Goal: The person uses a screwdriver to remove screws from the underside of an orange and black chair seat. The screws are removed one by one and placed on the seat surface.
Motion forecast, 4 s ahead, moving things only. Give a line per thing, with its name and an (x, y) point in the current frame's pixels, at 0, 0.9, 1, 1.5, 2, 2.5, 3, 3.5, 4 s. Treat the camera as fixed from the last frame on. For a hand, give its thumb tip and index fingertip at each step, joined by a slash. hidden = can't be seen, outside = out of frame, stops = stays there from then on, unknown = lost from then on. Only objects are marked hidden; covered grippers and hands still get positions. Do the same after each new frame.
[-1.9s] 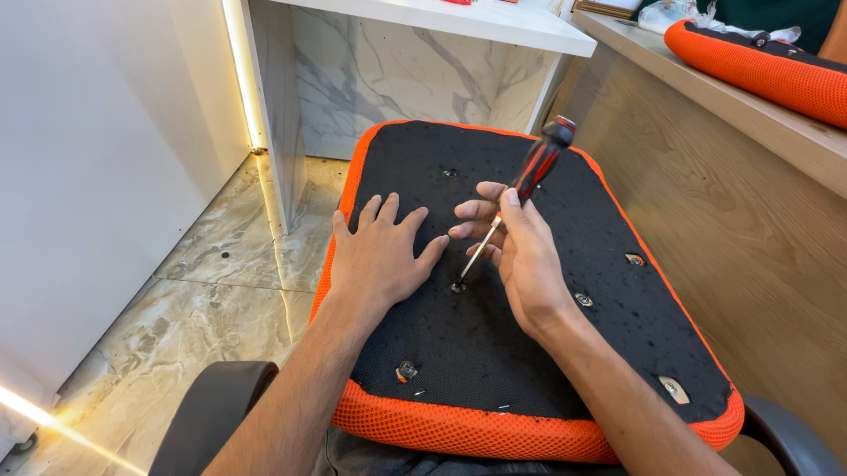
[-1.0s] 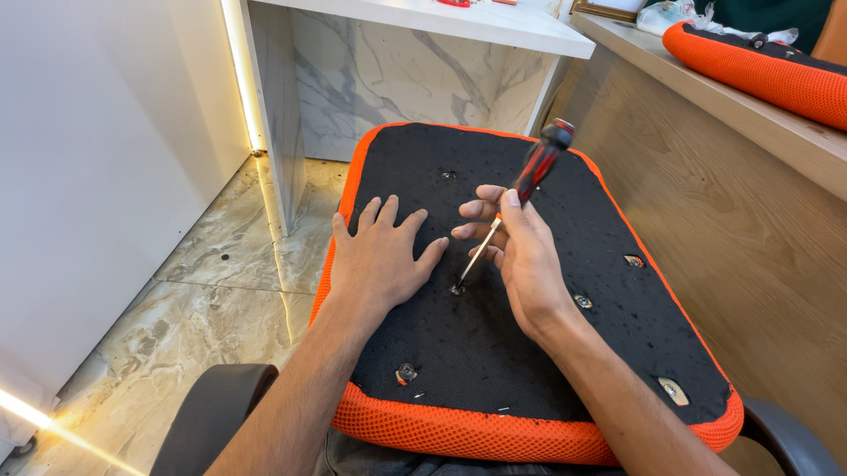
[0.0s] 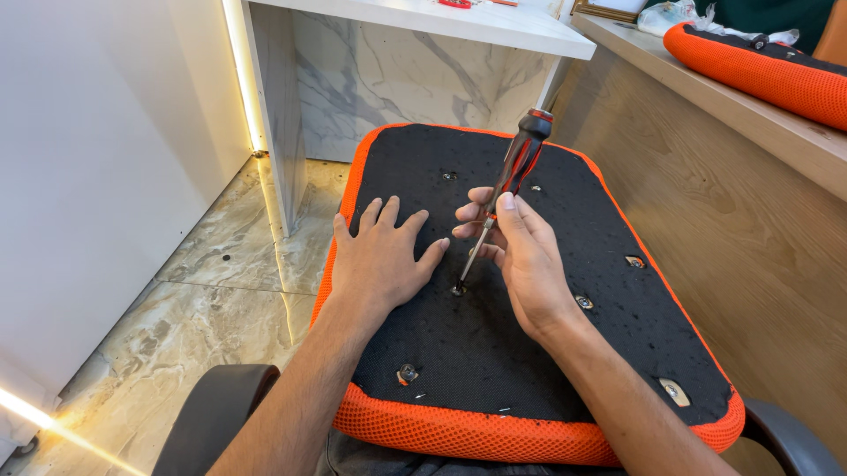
red and black screwdriver: (507, 184) (522, 189) (510, 187) (493, 183) (496, 185) (527, 198) (531, 199) (637, 228) (651, 259)
left hand: (442, 247)/(418, 214) (441, 246)/(419, 214) (441, 246)/(418, 212) (442, 246)/(419, 213) (442, 247)/(419, 213) (442, 249)/(420, 214) (462, 302)/(458, 284) (451, 288)/(395, 191) (423, 256)/(364, 205)
right hand: (508, 198)/(474, 199) (519, 192)/(481, 194) (507, 194)/(480, 197) (492, 202)/(475, 193) (483, 208)/(472, 200) (505, 209)/(478, 186) (515, 199)/(496, 190) (629, 210)/(612, 224) (636, 243)/(625, 267)

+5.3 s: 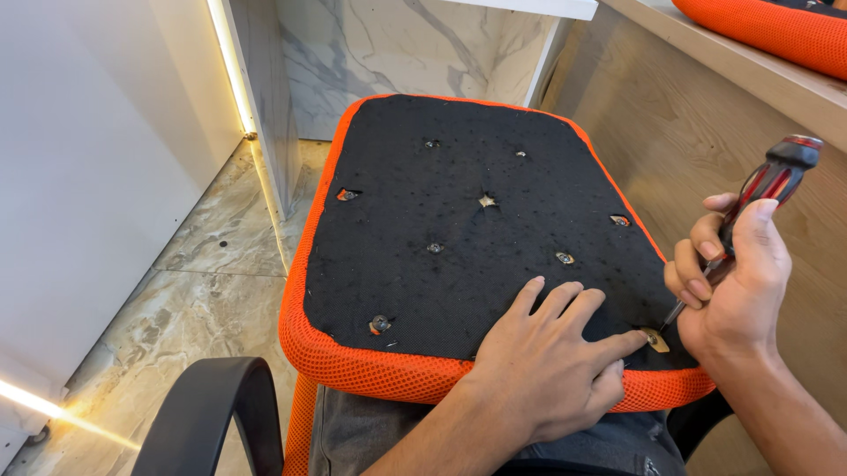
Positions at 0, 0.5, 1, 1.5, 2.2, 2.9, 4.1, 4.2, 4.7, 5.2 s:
red and black screwdriver: (741, 226) (738, 226) (740, 221) (714, 221) (753, 230) (733, 237) (734, 233) (736, 230) (721, 231) (731, 229)
left hand: (617, 373)/(641, 337) (618, 369)/(641, 335) (618, 365)/(640, 332) (618, 367)/(639, 334) (619, 368)/(640, 335) (653, 385)/(639, 331) (667, 350)/(646, 330) (668, 350)/(644, 331) (663, 348)/(641, 326) (658, 345)/(637, 321)
right hand: (775, 201)/(717, 205) (761, 201)/(714, 207) (784, 204)/(718, 214) (779, 203)/(701, 221) (823, 186)/(759, 255) (826, 213)/(716, 234) (802, 214)/(712, 212) (777, 215)/(713, 211) (764, 227)/(689, 221) (782, 218)/(705, 210)

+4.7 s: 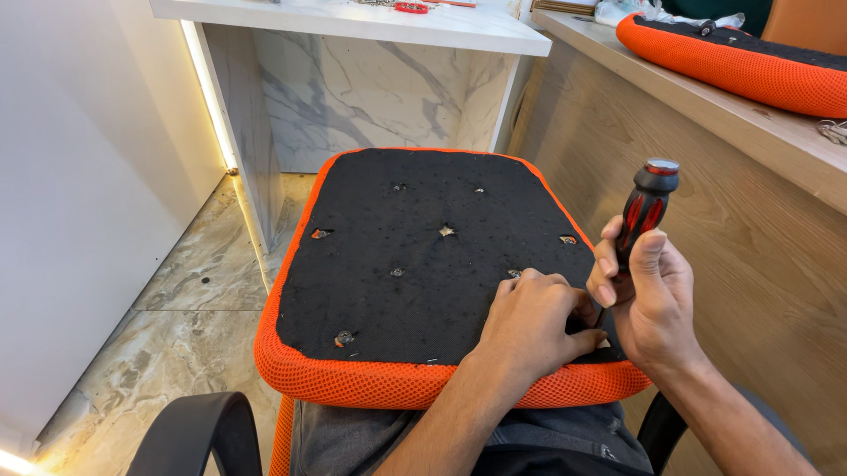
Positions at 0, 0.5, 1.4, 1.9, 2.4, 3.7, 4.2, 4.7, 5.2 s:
red and black screwdriver: (631, 242) (642, 240) (678, 260) (665, 261) (623, 252) (632, 242) (635, 245) (635, 242) (643, 240)
left hand: (600, 346)/(584, 328) (597, 344)/(580, 323) (595, 347)/(584, 333) (593, 350)/(582, 333) (588, 349)/(569, 331) (601, 397)/(572, 324) (599, 397)/(573, 328) (598, 387)/(575, 326) (598, 383)/(570, 323)
right hand: (659, 238)/(609, 235) (676, 230)/(623, 225) (763, 175)/(699, 249) (773, 203)/(679, 280) (676, 234)/(605, 238) (680, 228)/(620, 226) (686, 224)/(620, 235) (680, 229)/(623, 228) (683, 235)/(629, 228)

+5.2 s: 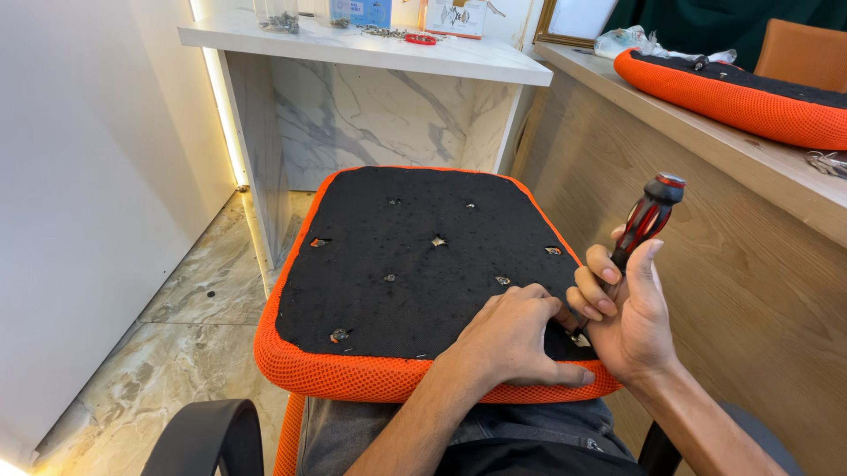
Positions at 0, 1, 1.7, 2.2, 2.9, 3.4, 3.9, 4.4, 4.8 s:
red and black screwdriver: (626, 249) (616, 249) (616, 252) (618, 248) (610, 248) (606, 248) (603, 245) (595, 241) (586, 244)
left hand: (585, 386)/(560, 330) (567, 346)/(568, 333) (572, 347)/(564, 335) (569, 335)/(551, 293) (552, 346)/(537, 311) (547, 345)/(534, 310) (544, 341)/(532, 310) stops
right hand: (662, 244)/(613, 237) (652, 232)/(601, 239) (654, 232)/(600, 245) (654, 241)/(608, 240) (647, 237)/(593, 245) (642, 240)/(586, 240) (633, 235)/(581, 251) (622, 241)/(578, 250) (616, 245)/(570, 253)

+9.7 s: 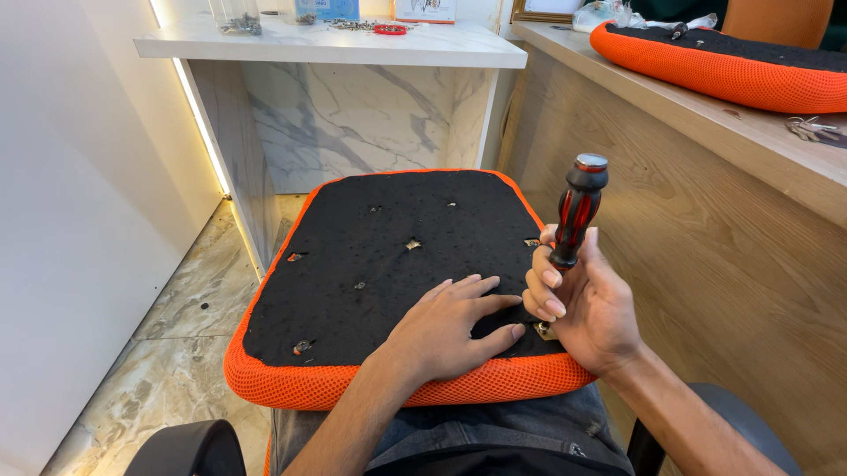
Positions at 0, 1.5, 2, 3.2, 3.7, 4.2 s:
right hand: (597, 228)/(545, 240) (584, 231)/(543, 234) (582, 231)/(539, 242) (599, 227)/(546, 247) (591, 230)/(541, 247) (614, 235)/(551, 241)

